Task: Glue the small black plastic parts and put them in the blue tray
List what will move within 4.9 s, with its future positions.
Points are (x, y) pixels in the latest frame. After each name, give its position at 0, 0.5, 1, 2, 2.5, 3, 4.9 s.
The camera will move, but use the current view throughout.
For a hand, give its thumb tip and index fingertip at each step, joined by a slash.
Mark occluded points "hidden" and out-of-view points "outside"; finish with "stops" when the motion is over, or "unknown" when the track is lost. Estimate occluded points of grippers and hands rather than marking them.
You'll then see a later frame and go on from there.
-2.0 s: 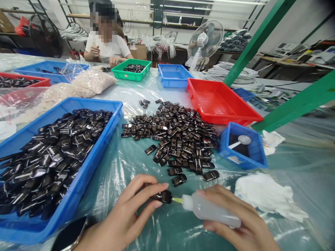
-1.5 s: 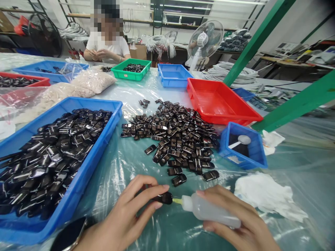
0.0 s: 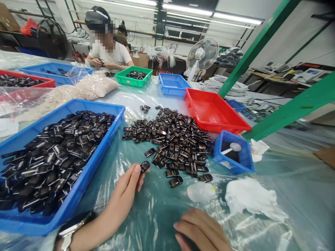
small black plastic part: (144, 167) (143, 165) (153, 182) (163, 210) (164, 210) hidden hidden
small black plastic part: (150, 152) (150, 152) (150, 152) (150, 152) (150, 152) (150, 152) (152, 198)
left hand: (142, 163)/(144, 181) (142, 163)/(147, 172) (149, 181)/(156, 186) (159, 201)/(159, 219) (160, 210)/(167, 211) (119, 152)/(118, 133) (153, 202)/(162, 197)

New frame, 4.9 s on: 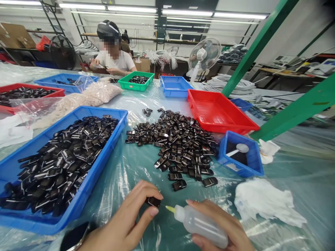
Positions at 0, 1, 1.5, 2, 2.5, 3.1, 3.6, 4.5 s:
translucent glue bottle with yellow nozzle: hidden (200, 225) (199, 223) (198, 224) (199, 223) (197, 222) (208, 209) (205, 198)
small black plastic part: (153, 202) (156, 213) (156, 212) (156, 208) (157, 210) (158, 211) (148, 192) (135, 194)
left hand: (154, 205)/(162, 201) (160, 221)/(166, 214) (160, 219)/(166, 208) (160, 210)/(166, 207) (162, 221)/(165, 212) (160, 222)/(165, 209) (152, 190)/(155, 199) (134, 186)/(138, 206)

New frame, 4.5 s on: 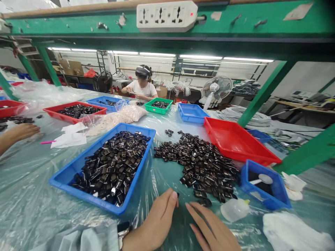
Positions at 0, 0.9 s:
small black plastic part: (177, 195) (174, 213)
left hand: (175, 190)/(177, 208) (179, 216)/(178, 222)
right hand: (198, 226)/(187, 210) (189, 203)/(190, 209)

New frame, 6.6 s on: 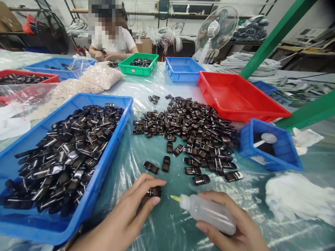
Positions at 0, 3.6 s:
small black plastic part: (154, 191) (161, 203)
left hand: (157, 196)/(167, 183) (163, 209)/(172, 195)

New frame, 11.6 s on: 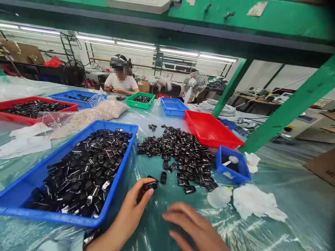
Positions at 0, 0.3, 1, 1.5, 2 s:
small black plastic part: (150, 185) (150, 187) (158, 200) (160, 202) hidden
left hand: (154, 187)/(156, 182) (153, 189)/(157, 183) (161, 204)/(168, 197) (150, 203)/(160, 189) (151, 191)/(160, 178)

